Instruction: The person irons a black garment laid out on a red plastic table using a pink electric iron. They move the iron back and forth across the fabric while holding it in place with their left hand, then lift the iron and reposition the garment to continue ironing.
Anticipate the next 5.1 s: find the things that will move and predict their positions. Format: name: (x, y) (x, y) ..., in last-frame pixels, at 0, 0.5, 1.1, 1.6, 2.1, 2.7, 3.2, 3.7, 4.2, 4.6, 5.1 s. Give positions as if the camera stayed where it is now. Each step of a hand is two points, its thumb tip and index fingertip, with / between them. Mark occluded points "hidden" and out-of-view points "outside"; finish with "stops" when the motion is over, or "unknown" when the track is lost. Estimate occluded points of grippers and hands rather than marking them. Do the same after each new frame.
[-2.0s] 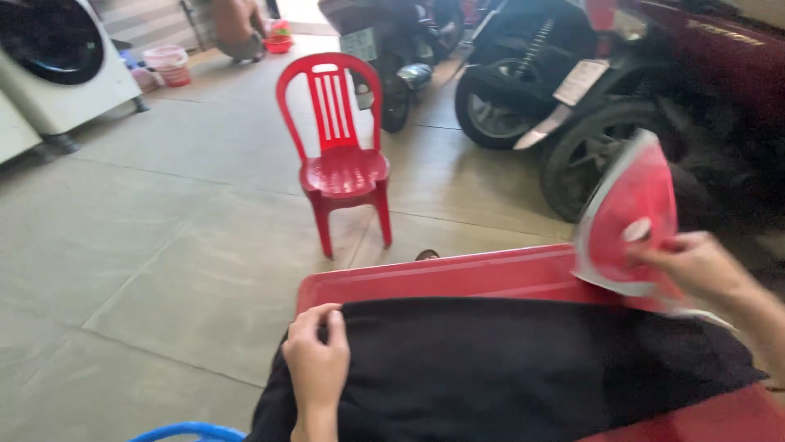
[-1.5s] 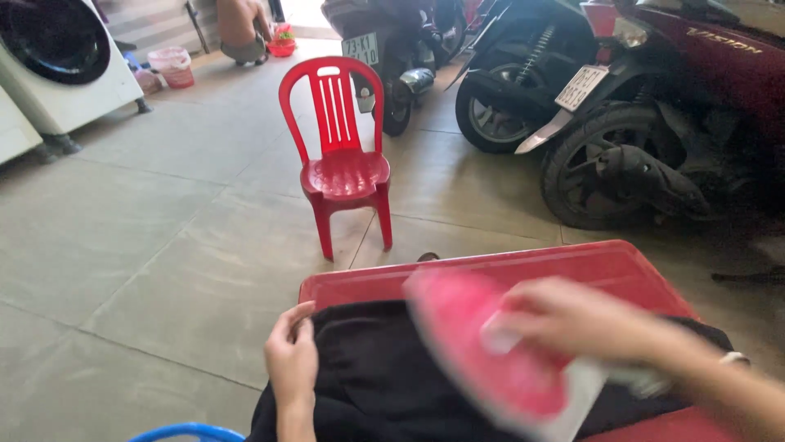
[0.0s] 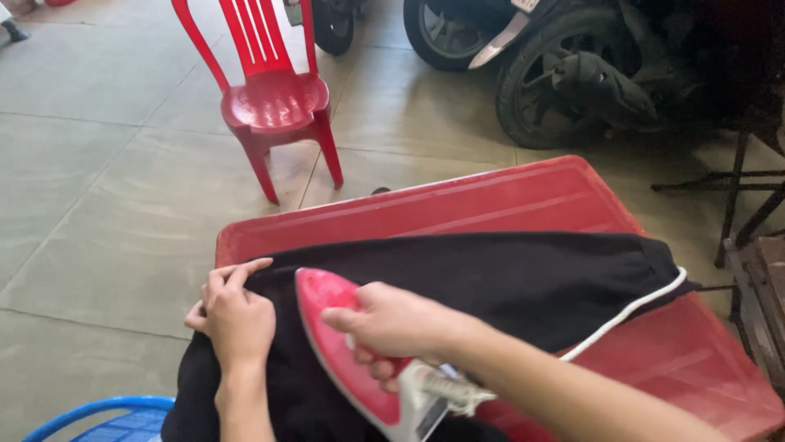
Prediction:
pink electric iron: (365, 350) (403, 344) (438, 335) (378, 333) (567, 308) (495, 321) (669, 290) (399, 329) (645, 289) (694, 273) (571, 234)
left hand: (245, 306)/(269, 262) (270, 284)/(279, 264) (266, 292)/(289, 267) (268, 291)/(288, 263) (265, 296)/(285, 264) (346, 281)/(323, 249) (358, 282)/(322, 248) (285, 273)/(290, 254) (299, 280)/(312, 269) (268, 296)/(285, 260) (202, 304)/(177, 283)
right hand: (321, 312)/(364, 348) (358, 310)/(410, 352) (406, 293)/(434, 312) (343, 299)/(385, 325) (542, 258)/(547, 283) (467, 288)/(494, 308) (647, 233)/(647, 259) (368, 300)/(411, 322) (631, 239)/(620, 253) (686, 215)/(702, 245) (553, 234)/(580, 250)

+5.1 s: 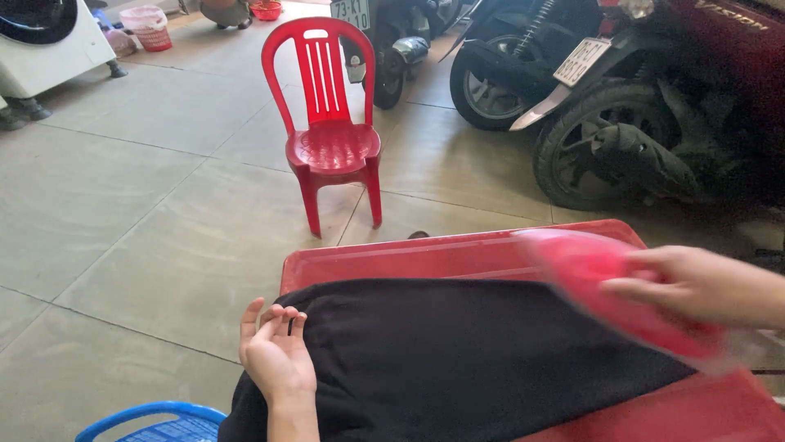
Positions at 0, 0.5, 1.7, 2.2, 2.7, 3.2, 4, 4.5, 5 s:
pink electric iron: (626, 295) (418, 302) (440, 364) (407, 319) (427, 312) (429, 331) (645, 334) (594, 367) (717, 339)
left hand: (280, 319)/(262, 298) (281, 321)/(257, 298) (308, 293)/(328, 281) (232, 319)/(256, 300) (241, 320)/(265, 302) (231, 316)/(274, 300) (383, 323)/(359, 292) (433, 334)/(414, 303) (429, 355)/(399, 303)
right hand: (607, 293)/(634, 311) (378, 288)/(420, 289) (414, 365)/(457, 361) (366, 298)/(406, 294) (383, 295)/(435, 299) (377, 316)/(424, 313) (609, 298)/(640, 315) (561, 337)/(610, 370) (672, 295)/(711, 334)

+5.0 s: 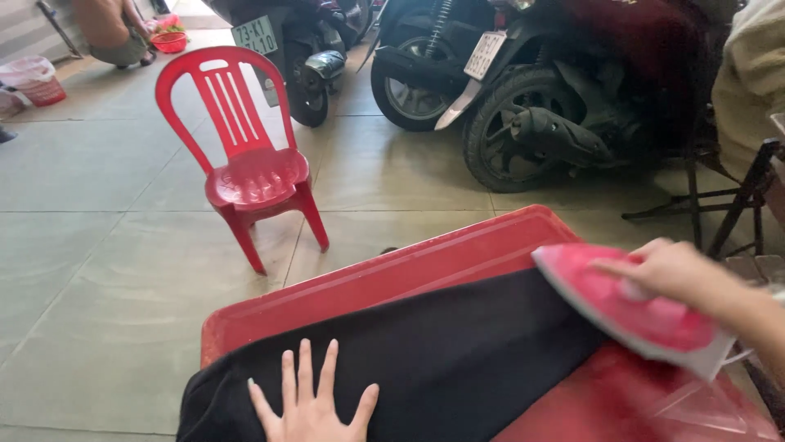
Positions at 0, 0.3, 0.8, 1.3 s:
pink electric iron: (633, 304) (669, 277) (538, 187) (575, 204)
left hand: (375, 386)/(332, 339) (351, 377)/(327, 349) (241, 380)/(237, 358) (254, 397)/(230, 350)
right hand: (588, 270)/(628, 300) (615, 242)/(663, 276) (552, 180)/(540, 201) (596, 208)/(569, 231)

